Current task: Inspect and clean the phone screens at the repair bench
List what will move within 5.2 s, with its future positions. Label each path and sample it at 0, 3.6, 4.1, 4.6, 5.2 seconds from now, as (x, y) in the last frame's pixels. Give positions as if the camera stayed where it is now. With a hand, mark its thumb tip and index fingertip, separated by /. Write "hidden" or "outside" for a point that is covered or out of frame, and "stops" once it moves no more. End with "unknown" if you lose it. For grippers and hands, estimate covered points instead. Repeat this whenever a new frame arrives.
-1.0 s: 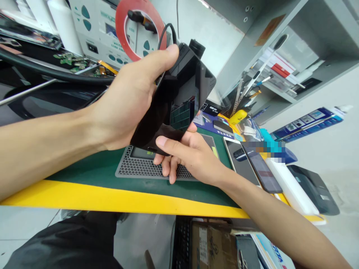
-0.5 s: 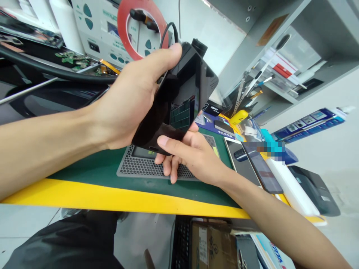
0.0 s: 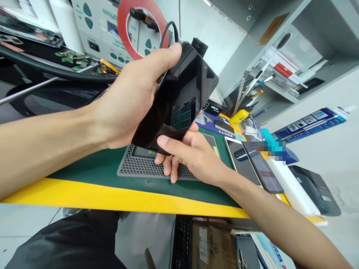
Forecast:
smartphone with black screen and glossy blue back: (176, 100) (172, 102) (174, 100) (176, 99) (171, 112)
right hand: (152, 137)/(160, 155) (152, 139)/(157, 159) (153, 137)/(157, 159) (179, 113)/(158, 154) (169, 126)/(163, 152)

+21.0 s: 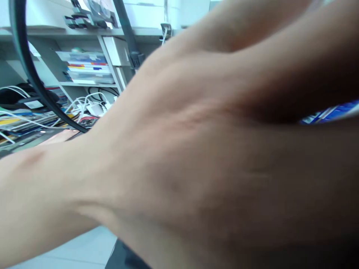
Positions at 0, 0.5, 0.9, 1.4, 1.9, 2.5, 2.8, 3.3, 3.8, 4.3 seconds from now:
smartphone with black screen and glossy blue back: hidden (194, 146) (201, 146) (189, 140) (192, 136) (194, 129) (194, 131) (195, 135) (196, 142) (201, 144)

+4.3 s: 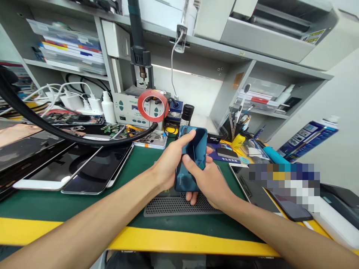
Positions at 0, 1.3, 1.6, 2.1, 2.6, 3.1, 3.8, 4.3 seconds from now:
smartphone with black screen and glossy blue back: (192, 158) (178, 144) (178, 144) (176, 143) (180, 147) (183, 153) stops
left hand: (193, 132)/(210, 150) (174, 117)/(188, 124) (174, 116)/(187, 124) (172, 114)/(186, 122) (175, 114)/(194, 124) (174, 117)/(199, 132) (181, 126)/(197, 137) (201, 141)/(196, 139)
right hand: (182, 158)/(181, 170) (174, 174)/(186, 181) (182, 166)/(187, 184) (194, 152)/(189, 186) (192, 158)/(190, 197) (180, 167)/(186, 185) (184, 162)/(188, 189) (182, 166)/(187, 192)

